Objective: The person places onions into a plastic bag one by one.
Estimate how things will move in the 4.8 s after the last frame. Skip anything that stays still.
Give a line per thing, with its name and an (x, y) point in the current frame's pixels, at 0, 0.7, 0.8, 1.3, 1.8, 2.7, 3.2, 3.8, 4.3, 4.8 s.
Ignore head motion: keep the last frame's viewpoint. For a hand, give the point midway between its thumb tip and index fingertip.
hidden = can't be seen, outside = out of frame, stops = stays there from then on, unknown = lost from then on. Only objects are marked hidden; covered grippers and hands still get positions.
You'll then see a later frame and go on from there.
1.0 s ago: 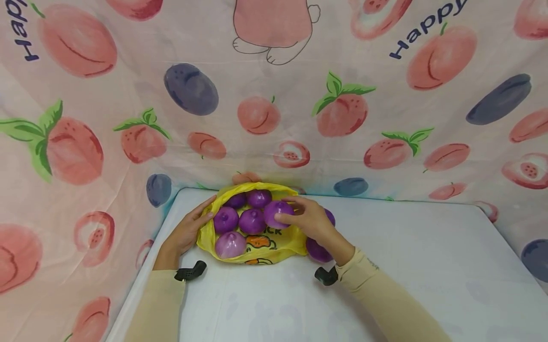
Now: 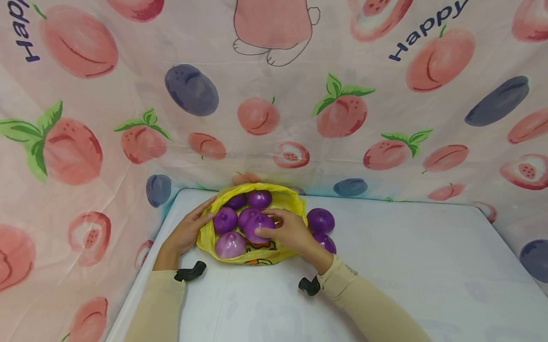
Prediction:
purple onion: (259, 228) (257, 238) stops
purple onion: (320, 221) (320, 221) (320, 221) (320, 221) (320, 221) (322, 216) (322, 216) (323, 213) (315, 206) (307, 204)
right hand: (260, 221) (257, 230) (257, 231) (262, 226) (309, 203) (320, 212) (321, 210) (322, 207) (315, 201) (307, 199)

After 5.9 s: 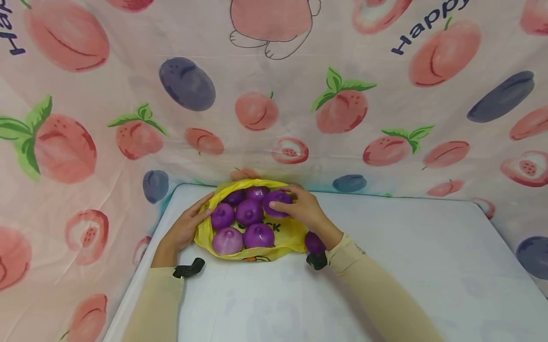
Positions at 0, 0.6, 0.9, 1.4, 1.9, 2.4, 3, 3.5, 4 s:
right hand: (276, 196) (273, 197) (272, 196) (270, 198) (270, 199) (275, 196) (301, 198) (316, 216) (319, 235)

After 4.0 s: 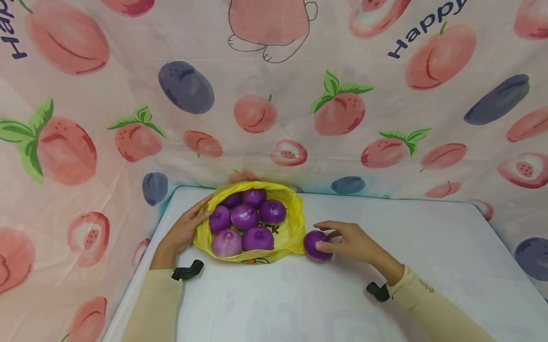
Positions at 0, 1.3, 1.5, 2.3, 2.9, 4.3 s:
purple onion: (319, 245) (318, 241) (316, 237) (291, 224) (281, 223) (279, 223)
right hand: (317, 237) (317, 240) (315, 235) (289, 223) (278, 222) (276, 222)

